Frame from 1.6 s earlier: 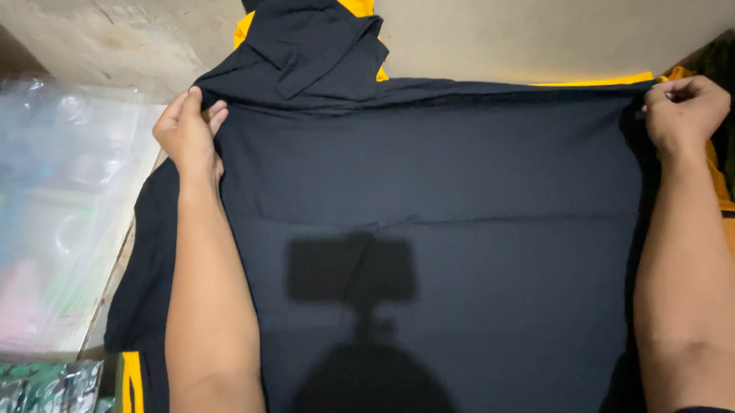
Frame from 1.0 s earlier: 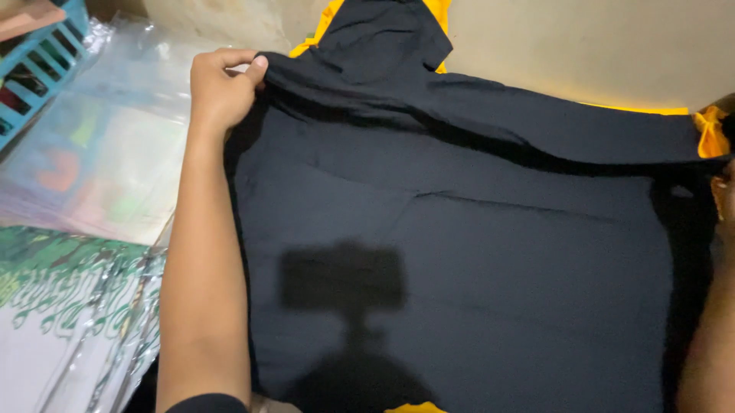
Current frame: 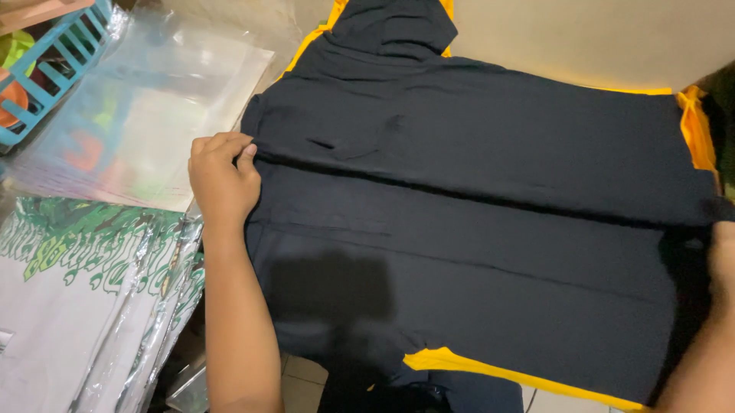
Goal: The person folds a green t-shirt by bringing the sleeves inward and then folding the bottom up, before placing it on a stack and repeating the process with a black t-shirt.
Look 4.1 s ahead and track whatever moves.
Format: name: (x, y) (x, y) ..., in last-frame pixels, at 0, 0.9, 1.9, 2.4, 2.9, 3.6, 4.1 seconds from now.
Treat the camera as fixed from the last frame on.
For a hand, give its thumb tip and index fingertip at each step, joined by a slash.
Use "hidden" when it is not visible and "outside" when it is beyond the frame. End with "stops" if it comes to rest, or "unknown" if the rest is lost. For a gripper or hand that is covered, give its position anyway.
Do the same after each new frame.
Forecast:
black t-shirt: (459, 235) (469, 219) (475, 221) (465, 227) (459, 218) (471, 206) (476, 210)
left hand: (246, 149)/(254, 145) (355, 175)/(351, 161) (282, 189)/(288, 183) (301, 235)/(301, 226) (280, 115)/(272, 101) (346, 137)/(358, 116) (420, 189)/(432, 178)
right hand: (720, 201)/(705, 186) (453, 172)/(458, 165) (407, 216)/(414, 212) (373, 300)/(364, 272) (300, 289)/(283, 266) (361, 304)/(335, 278) (402, 297)/(394, 295)

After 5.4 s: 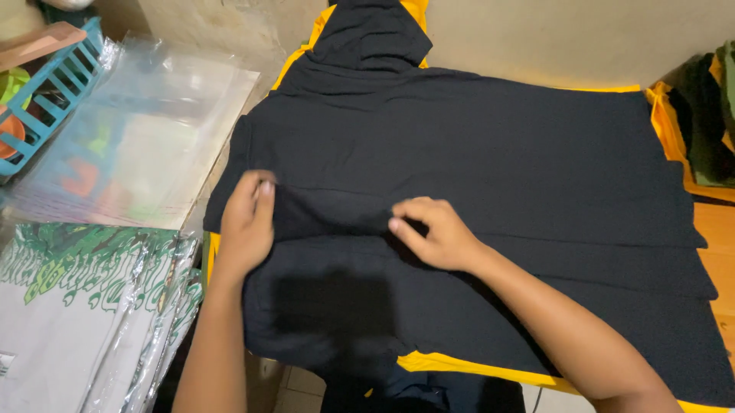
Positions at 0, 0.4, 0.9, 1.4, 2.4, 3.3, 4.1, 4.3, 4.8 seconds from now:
black t-shirt: (459, 212) (456, 208) (453, 209) (449, 206) (432, 206) (450, 209) (433, 206) stops
left hand: (263, 184)/(276, 180) (286, 140)/(285, 138) (337, 168)/(342, 157) (348, 177)/(314, 144) (415, 208)/(424, 212) (391, 224)/(412, 224) (493, 207)/(468, 167) (486, 215)/(463, 174) (466, 265)/(455, 225)
right hand: (393, 223)/(385, 224) (392, 171)/(392, 168) (373, 189)/(367, 167) (438, 188)/(454, 156) (687, 227)/(698, 241) (591, 184)/(611, 162) (607, 179)/(633, 161) (624, 173)/(638, 156) (654, 162)/(680, 177)

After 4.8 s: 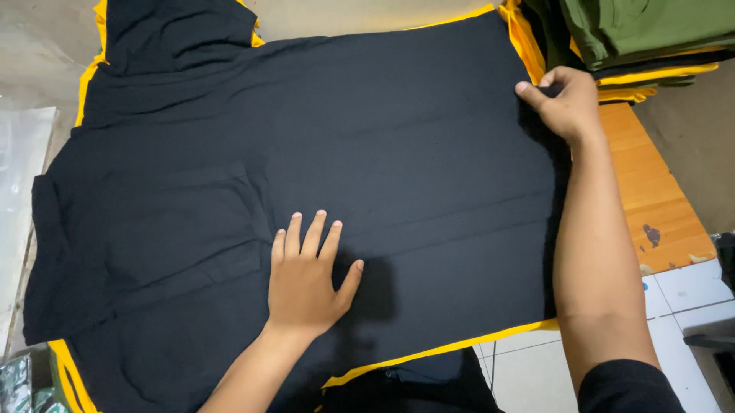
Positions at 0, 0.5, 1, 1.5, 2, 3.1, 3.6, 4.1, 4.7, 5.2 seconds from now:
black t-shirt: (316, 206) (322, 207) (320, 205) (287, 214) (253, 212) (251, 216) (251, 217) (260, 212) (260, 207) (417, 171)
left hand: (361, 263)/(339, 223) (361, 263)/(339, 225) (360, 263)/(340, 228) (370, 246)/(360, 199) (360, 148)/(358, 154) (361, 166)/(353, 133) (362, 252)/(331, 154) (325, 175)/(292, 121) (273, 144)/(257, 133) (261, 151)/(245, 140)
right hand: (520, 86)/(545, 94) (544, 120)/(546, 126) (558, 125)/(551, 124) (449, 152)/(442, 105) (353, 191)/(348, 149) (359, 166)/(358, 129) (383, 202)/(400, 147) (422, 152)/(437, 150) (438, 131)/(438, 135) (595, 89)/(593, 87)

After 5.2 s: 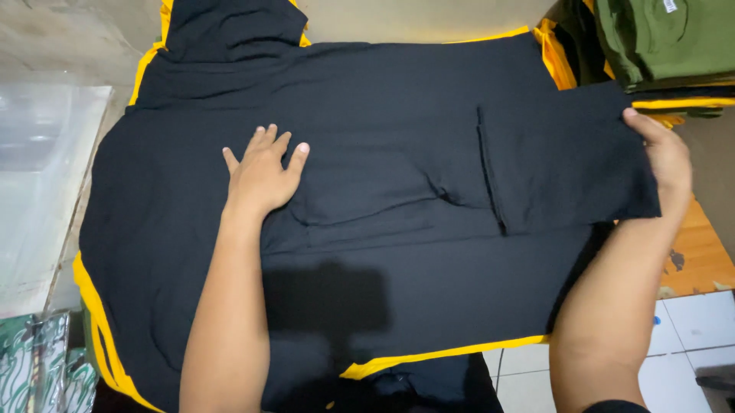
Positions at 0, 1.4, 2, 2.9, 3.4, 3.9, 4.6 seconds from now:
black t-shirt: (448, 178) (353, 182) (345, 184) (353, 189) (350, 189) (350, 184) (387, 133)
left hand: (304, 145)/(287, 135) (296, 138)/(294, 137) (277, 147)/(248, 116) (352, 205)/(341, 153) (295, 180)/(293, 152) (277, 152)/(271, 127) (288, 80)/(306, 49)
right hand: (626, 113)/(625, 112) (362, 164)/(369, 133) (335, 186)/(346, 138) (365, 229)/(381, 156) (402, 180)/(416, 144) (427, 177)/(437, 182) (481, 153)/(505, 140)

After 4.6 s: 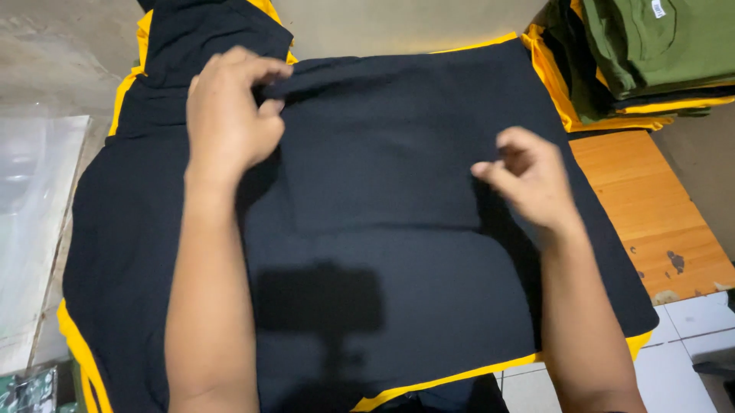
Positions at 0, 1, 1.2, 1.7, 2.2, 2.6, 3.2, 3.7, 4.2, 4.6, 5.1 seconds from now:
black t-shirt: (379, 155) (378, 233) (379, 235) (378, 226) (378, 226) (376, 230) (376, 229) (376, 239) (380, 246) (376, 247) (375, 251)
left hand: (273, 106)/(290, 73) (300, 155)/(287, 142) (304, 158)/(308, 130) (302, 147)/(300, 121) (305, 177)/(287, 182) (317, 257)/(301, 258) (313, 268)/(303, 272) (317, 342)/(306, 316) (372, 283)/(355, 226) (358, 299)/(337, 255) (326, 352)/(316, 308)
right hand: (476, 169)/(500, 156) (428, 208)/(434, 189) (392, 144)/(396, 126) (417, 140)/(419, 116) (433, 108)/(436, 112) (434, 197)/(437, 203) (438, 224)/(447, 218) (466, 291)/(466, 277) (390, 283)/(398, 237) (369, 313)/(360, 251) (401, 393)/(394, 328)

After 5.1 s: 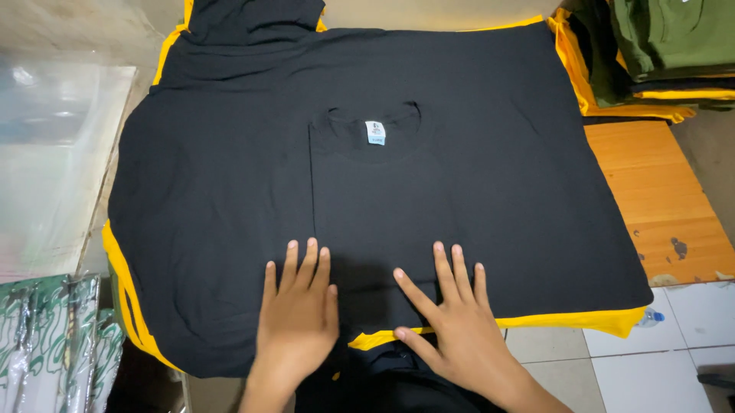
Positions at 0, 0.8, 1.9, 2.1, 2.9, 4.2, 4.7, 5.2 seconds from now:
black t-shirt: (385, 204) (386, 198) (477, 166) (582, 138) (720, 16) outside outside outside
left hand: (332, 288)/(326, 250) (376, 108)/(371, 118) (424, 96)/(393, 84) (497, 94)/(468, 93) outside/(651, 0) (521, 142)/(519, 129) (284, 258)/(273, 228) (179, 319)/(150, 301)
right hand: (396, 330)/(395, 271) (425, 291)/(401, 284) (572, 221)/(603, 238) (724, 148)/(724, 156) outside outside (528, 252)/(531, 226) (606, 272)/(636, 258)

